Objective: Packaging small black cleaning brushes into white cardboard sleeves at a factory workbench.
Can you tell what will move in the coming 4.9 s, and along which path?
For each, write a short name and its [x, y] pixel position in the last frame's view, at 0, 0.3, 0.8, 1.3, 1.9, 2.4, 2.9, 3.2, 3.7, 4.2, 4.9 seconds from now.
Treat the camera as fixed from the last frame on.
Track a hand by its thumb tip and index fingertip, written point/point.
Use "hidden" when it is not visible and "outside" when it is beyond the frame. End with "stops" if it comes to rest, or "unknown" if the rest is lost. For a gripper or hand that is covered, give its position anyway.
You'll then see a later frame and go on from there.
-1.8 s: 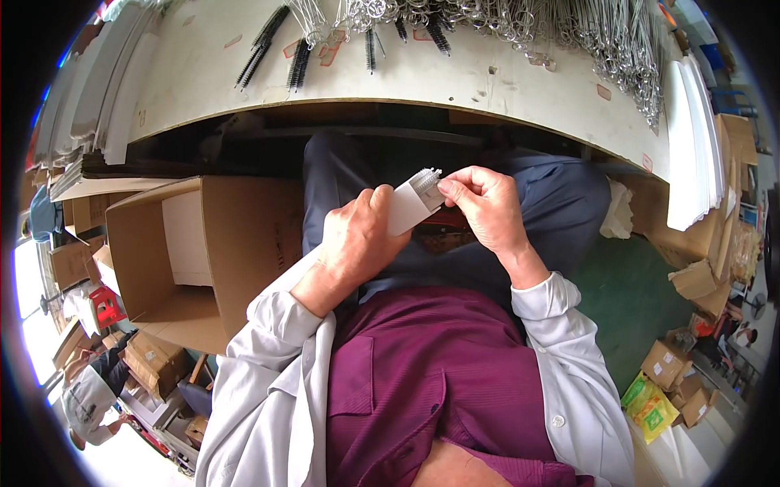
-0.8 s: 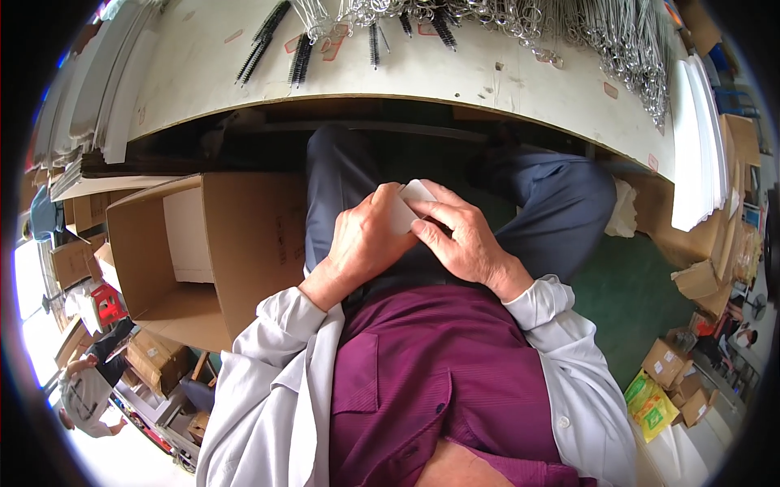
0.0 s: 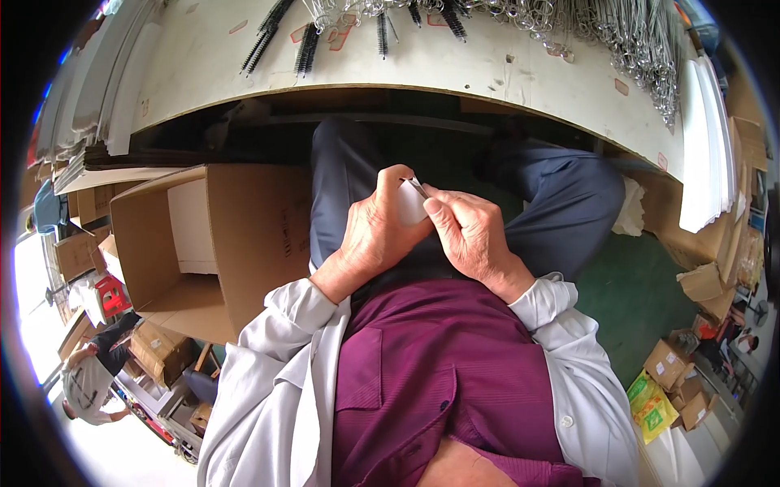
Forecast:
white cardboard sleeve: [408, 206] [409, 207] [416, 213] [411, 208] [408, 197] [171, 169] [110, 84] [138, 81] stops
left hand: [429, 210]/[406, 173] [429, 212]/[408, 172] [434, 225]/[412, 198] [424, 217]/[403, 182] [422, 215]/[401, 176] [214, 170]/[206, 163] [145, 88]/[141, 90] [144, 77]/[145, 75] [208, 76]/[204, 63] [329, 113]/[330, 96] [375, 133]/[381, 119]
right hand: [426, 203]/[426, 191] [423, 199]/[424, 195] [433, 192]/[433, 196] [418, 213]/[419, 183] [433, 188]/[427, 164] [463, 81]/[460, 70] [458, 73]/[458, 67] [467, 75]/[467, 68] [546, 87]/[551, 81] [681, 190]/[701, 180] [685, 187]/[703, 179]

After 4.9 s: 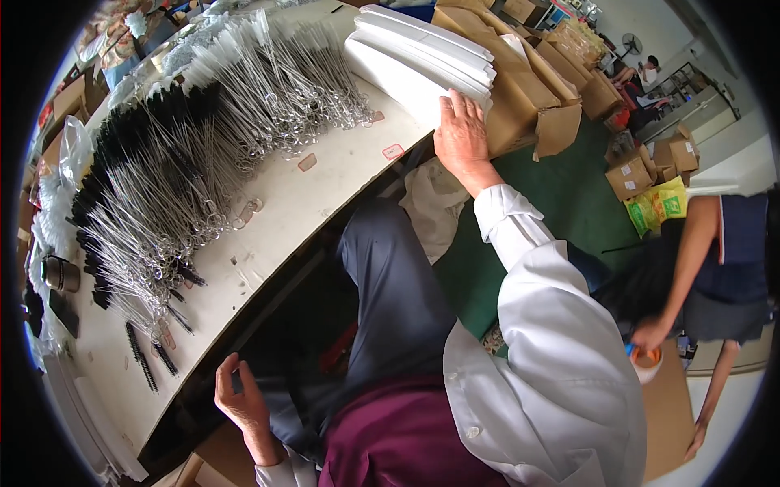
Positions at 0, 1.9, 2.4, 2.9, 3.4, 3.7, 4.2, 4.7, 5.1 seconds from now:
white cardboard sleeve: [412, 78] [249, 374] [263, 392] [265, 390] [263, 372] [260, 363] [259, 345] [233, 289] [233, 275]
left hand: [238, 366]/[232, 356] [282, 360]/[255, 330] [302, 374]/[274, 339] [295, 378]/[270, 347] [304, 353]/[277, 321] [299, 345]/[271, 313] [295, 344]/[259, 310] [248, 308]/[213, 278] [247, 285]/[217, 264]
right hand: [443, 122]/[445, 97] [299, 333]/[300, 312] [299, 347]/[304, 344] [291, 346]/[296, 353] [309, 344]/[283, 309] [305, 335]/[278, 306] [301, 333]/[265, 303] [278, 267]/[242, 246] [276, 250]/[246, 234]

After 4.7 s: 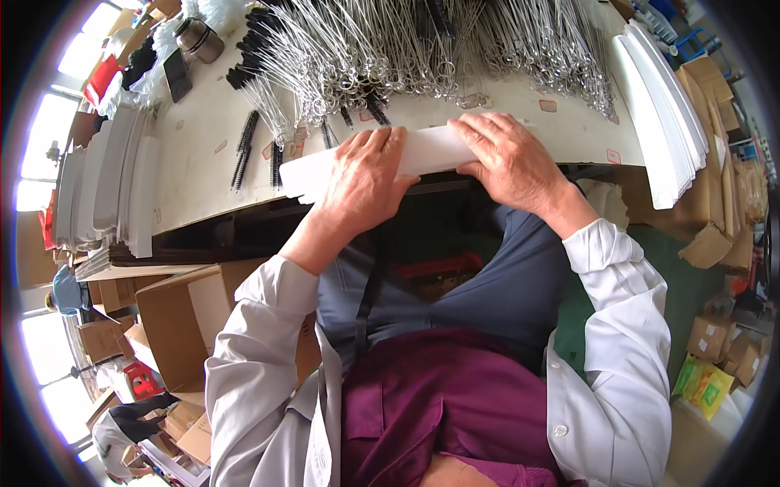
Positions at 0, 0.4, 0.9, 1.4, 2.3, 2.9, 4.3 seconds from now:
white cardboard sleeve: [408, 152] [412, 138] [416, 156] [409, 158] [402, 230] [396, 244] [398, 273]
left hand: [410, 178]/[401, 129] [423, 159]/[409, 121] [422, 181]/[415, 140] [350, 195]/[354, 153] [414, 250]/[403, 205] [405, 266]/[387, 225] [419, 273]/[403, 240]
right hand: [467, 167]/[454, 123] [471, 151]/[457, 117] [442, 180]/[431, 138] [485, 164]/[483, 120] [435, 214]/[415, 188] [429, 235]/[429, 225] [413, 252]/[416, 252]

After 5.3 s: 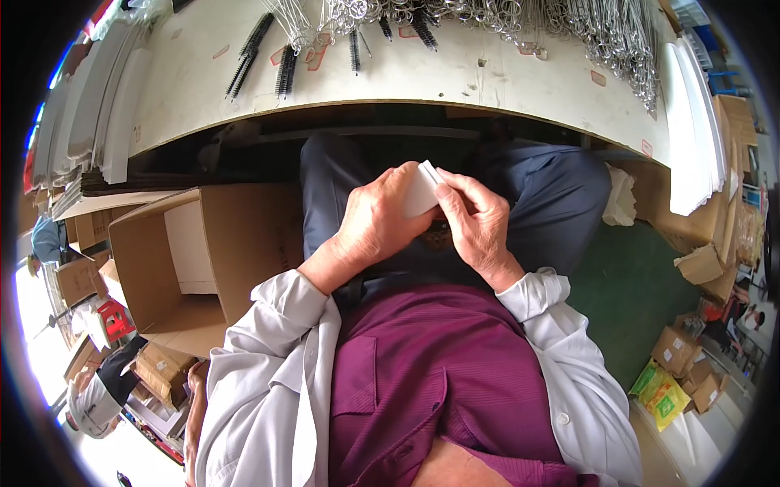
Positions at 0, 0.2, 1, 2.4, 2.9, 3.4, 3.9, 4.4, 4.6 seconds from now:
white cardboard sleeve: [417, 195] [416, 196] [398, 175] [180, 88] stops
bunch of black-bristled wire brushes: hidden hidden [287, 10] outside [245, 4] outside [246, 24] [268, 29] [276, 27]
left hand: [428, 211]/[416, 167] [427, 211]/[414, 166] [407, 206]/[392, 156] [292, 37]/[285, 41] [273, 45]/[265, 45] [218, 35]/[211, 35] [254, 73]/[253, 69] [260, 83]/[258, 77] [265, 65]/[258, 87]
right hand: [436, 187]/[436, 176] [424, 195]/[429, 165] [437, 160]/[438, 130] [416, 74]/[415, 63] [306, 44]/[299, 21] [312, 42]/[311, 22] [277, 39]/[280, 42] [294, 59]/[295, 73] [298, 55]/[300, 69]

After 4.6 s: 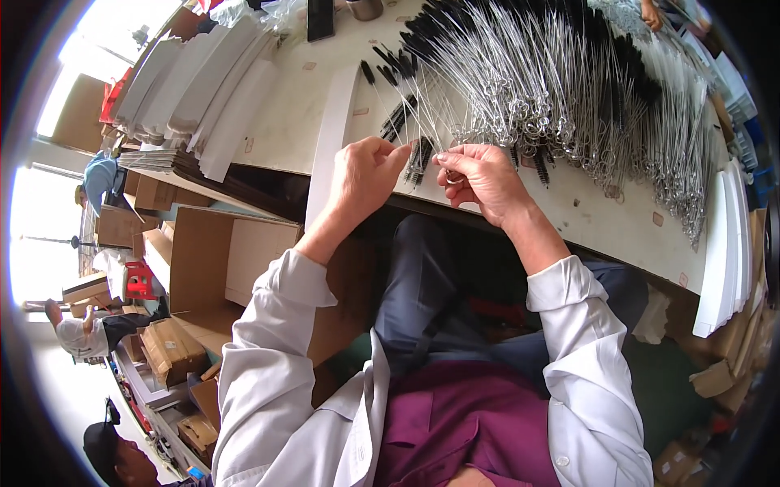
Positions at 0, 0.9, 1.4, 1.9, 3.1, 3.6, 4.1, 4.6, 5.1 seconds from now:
bunch of black-bristled wire brushes: [425, 118] [475, 171] [490, 195] [489, 197] [560, 253] [538, 236] [584, 273] [624, 275] [655, 278]
left hand: [407, 149]/[391, 163] [435, 138]/[431, 153] [446, 140]/[434, 148] [429, 138]/[444, 142] [404, 147]/[393, 162] [541, 266]/[549, 273] [555, 292]/[553, 306] [551, 308]/[544, 318] [582, 306]/[583, 313]
right hand: [439, 153]/[435, 164] [502, 229]/[491, 238] [527, 250]/[513, 258] [539, 243]/[525, 251] [570, 339]/[560, 313] [514, 329]/[505, 321] [607, 253]/[581, 249] [648, 254]/[630, 238] [684, 254]/[673, 241]

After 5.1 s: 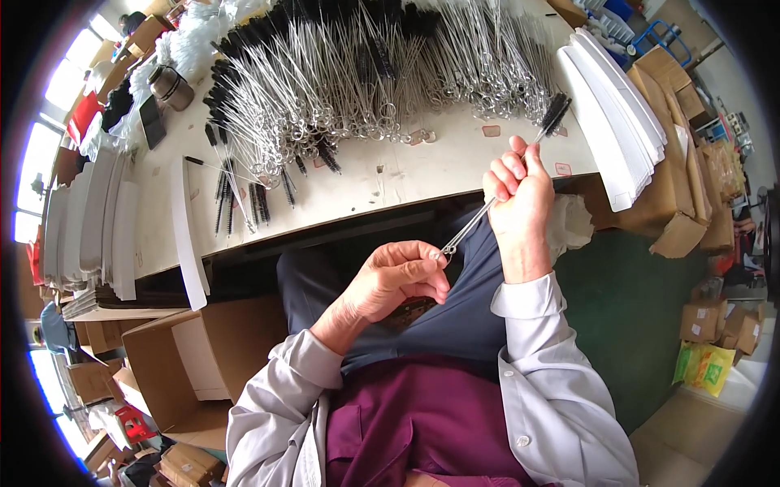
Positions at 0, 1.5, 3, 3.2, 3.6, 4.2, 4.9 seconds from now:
bunch of black-bristled wire brushes: [503, 186] [520, 155] [531, 125] [532, 124] [531, 123] [528, 106] [519, 109]
bunch of white-bristled wire brushes: hidden hidden [473, 28] [484, 32] [473, 21] [485, 28] [492, 30]
left hand: [431, 257]/[439, 263] [439, 232]/[446, 241] [469, 64]/[470, 51] [471, 62]/[468, 54] [463, 49]/[456, 50] [481, 60]/[479, 54] [482, 65]/[477, 63]
right hand: [537, 144]/[512, 139] [533, 140]/[506, 142] [526, 125]/[506, 137] [526, 125]/[506, 137] [529, 124]/[506, 137] [525, 96]/[504, 104] [515, 105]/[499, 115]

